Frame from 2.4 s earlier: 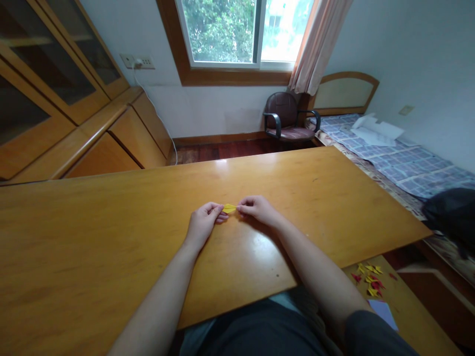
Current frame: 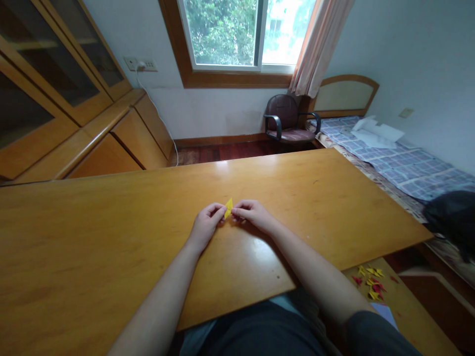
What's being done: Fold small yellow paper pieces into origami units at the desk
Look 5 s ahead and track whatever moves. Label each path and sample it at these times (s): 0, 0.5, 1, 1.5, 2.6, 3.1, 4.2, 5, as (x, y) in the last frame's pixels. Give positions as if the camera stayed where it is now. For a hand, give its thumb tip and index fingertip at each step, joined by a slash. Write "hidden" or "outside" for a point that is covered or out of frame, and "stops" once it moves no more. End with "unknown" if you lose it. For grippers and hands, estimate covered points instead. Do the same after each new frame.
left hand: (227, 209)/(227, 214) (226, 209)/(224, 216) (227, 211)/(227, 217) (228, 209)/(228, 216) (228, 214)/(227, 212) (229, 213)/(228, 211) (233, 212)/(228, 204) (233, 212)/(229, 206)
right hand: (231, 211)/(233, 215) (233, 214)/(232, 205) (232, 213)/(231, 210) (232, 214)/(231, 214) (234, 210)/(232, 211) (233, 208)/(233, 209) (234, 209)/(235, 211) (234, 208)/(234, 204)

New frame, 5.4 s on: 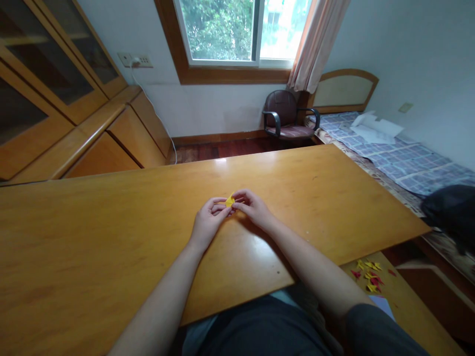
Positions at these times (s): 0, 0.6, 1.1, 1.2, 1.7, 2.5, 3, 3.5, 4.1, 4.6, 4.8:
left hand: (231, 208)/(226, 202) (232, 209)/(227, 203) (231, 208)/(226, 202) (231, 208)/(226, 202) (230, 207)/(227, 205) (234, 211)/(233, 213) stops
right hand: (233, 206)/(234, 199) (233, 205)/(236, 199) (233, 204)/(235, 200) (233, 203)/(235, 200) (232, 206)/(232, 205) (234, 209)/(234, 212) (234, 208)/(233, 211) (234, 208)/(234, 211) (233, 208)/(236, 198) stops

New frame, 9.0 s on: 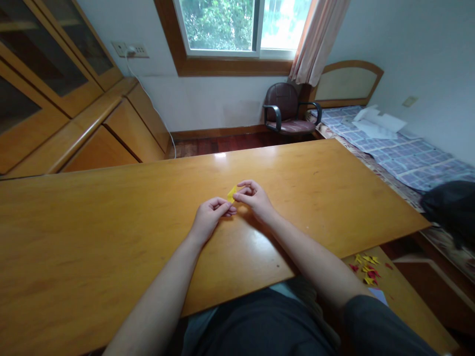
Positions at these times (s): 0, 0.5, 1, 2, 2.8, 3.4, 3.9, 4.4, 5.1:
right hand: (235, 196)/(240, 187) (235, 195)/(240, 186) (234, 196)/(239, 187) (232, 202)/(235, 189) (234, 200)/(233, 193) (233, 199)/(236, 197) (233, 201)/(232, 199) stops

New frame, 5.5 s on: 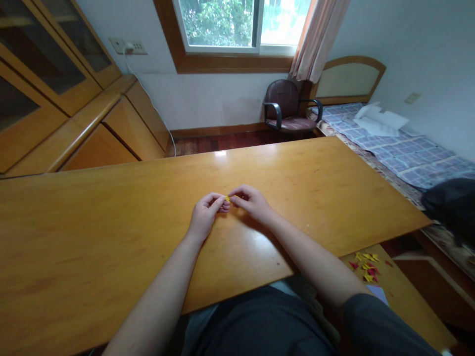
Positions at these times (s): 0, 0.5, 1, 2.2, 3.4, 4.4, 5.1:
left hand: (225, 199)/(225, 202) (227, 200)/(226, 203) (223, 197)/(222, 202) (231, 203)/(227, 210) (232, 204)/(231, 211) (235, 204)/(235, 211) (231, 202)/(232, 208)
right hand: (231, 200)/(230, 198) (230, 200)/(229, 198) (232, 198)/(233, 189) (233, 198)/(235, 188) (231, 201)/(231, 192) (232, 196)/(234, 187) (235, 192)/(235, 188)

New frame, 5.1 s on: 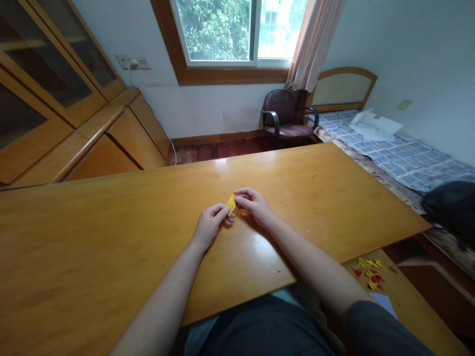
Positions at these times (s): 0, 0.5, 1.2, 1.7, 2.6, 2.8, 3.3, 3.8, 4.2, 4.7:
small yellow folded paper: (232, 205) (231, 212) (231, 215) (232, 217) (230, 216) (229, 216) (230, 210) (227, 207) (228, 210) (227, 211)
left hand: (232, 209)/(232, 215) (229, 206)/(228, 209) (230, 208)/(229, 211) (235, 212)/(232, 215) (232, 215)/(232, 219) (231, 215)/(232, 219) (229, 209)/(227, 207) (230, 211)/(227, 202) stops
right hand: (236, 199)/(235, 195) (232, 207)/(234, 201) (231, 206)/(232, 208) (232, 205)/(234, 209) (232, 207)/(234, 210) (232, 211)/(234, 211) (234, 208)/(236, 209) (231, 212)/(236, 217) (234, 218)/(235, 219) (237, 219)/(235, 220)

